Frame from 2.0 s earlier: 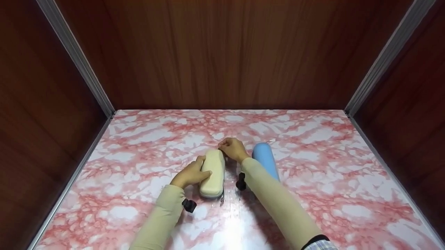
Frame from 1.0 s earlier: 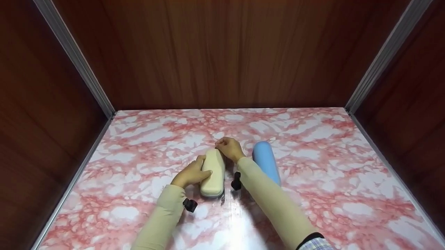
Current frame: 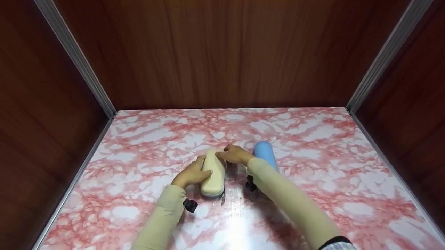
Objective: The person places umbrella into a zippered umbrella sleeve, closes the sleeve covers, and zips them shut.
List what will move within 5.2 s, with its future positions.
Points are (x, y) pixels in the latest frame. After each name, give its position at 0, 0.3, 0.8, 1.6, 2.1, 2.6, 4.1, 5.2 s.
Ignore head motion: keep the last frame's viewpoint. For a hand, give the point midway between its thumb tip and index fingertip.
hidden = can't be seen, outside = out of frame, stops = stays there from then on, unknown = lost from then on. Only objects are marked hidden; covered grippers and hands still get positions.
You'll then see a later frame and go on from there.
left hand: (212, 161) (212, 161) (212, 161) (211, 159) (212, 157) (213, 155) (224, 146) (218, 144)

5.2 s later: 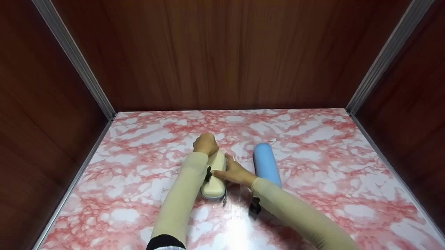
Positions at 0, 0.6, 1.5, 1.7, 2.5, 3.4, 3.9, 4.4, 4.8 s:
left hand: (218, 145) (220, 144) (214, 144) (213, 145) (214, 146) (213, 149) (211, 150) stops

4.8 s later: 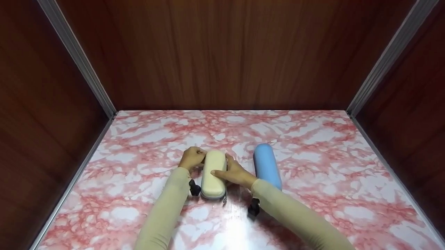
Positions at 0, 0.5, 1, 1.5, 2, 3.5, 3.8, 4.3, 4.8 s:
left hand: (211, 151) (210, 154) (209, 155) (209, 156) (208, 158) (206, 167) stops

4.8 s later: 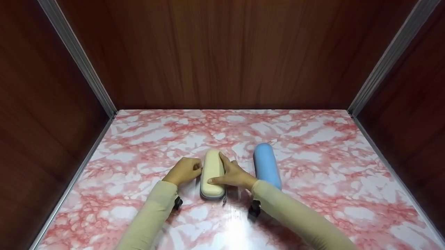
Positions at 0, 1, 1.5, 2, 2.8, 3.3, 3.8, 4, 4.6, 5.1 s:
left hand: (204, 169) (203, 173) (202, 176) (202, 178) (201, 186) (201, 188) (201, 191) (201, 193) (202, 196) (203, 197)

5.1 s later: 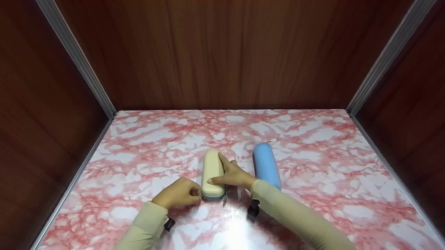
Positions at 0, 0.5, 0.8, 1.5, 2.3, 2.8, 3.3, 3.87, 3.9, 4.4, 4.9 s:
left hand: (203, 197) (207, 201) (208, 200) (203, 181) (215, 165) stops
right hand: (218, 163) (218, 164) (218, 163) (217, 164) (217, 164) (217, 165) (221, 178) (216, 193) (215, 194) (212, 193) (210, 195)

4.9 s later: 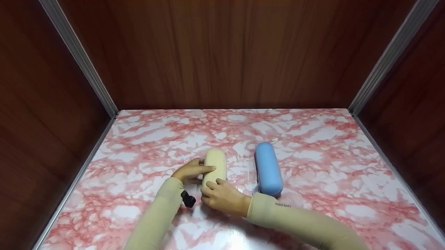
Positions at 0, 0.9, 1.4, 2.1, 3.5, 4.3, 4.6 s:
right hand: (212, 194) (216, 195) (222, 196) (227, 192) (234, 185) stops

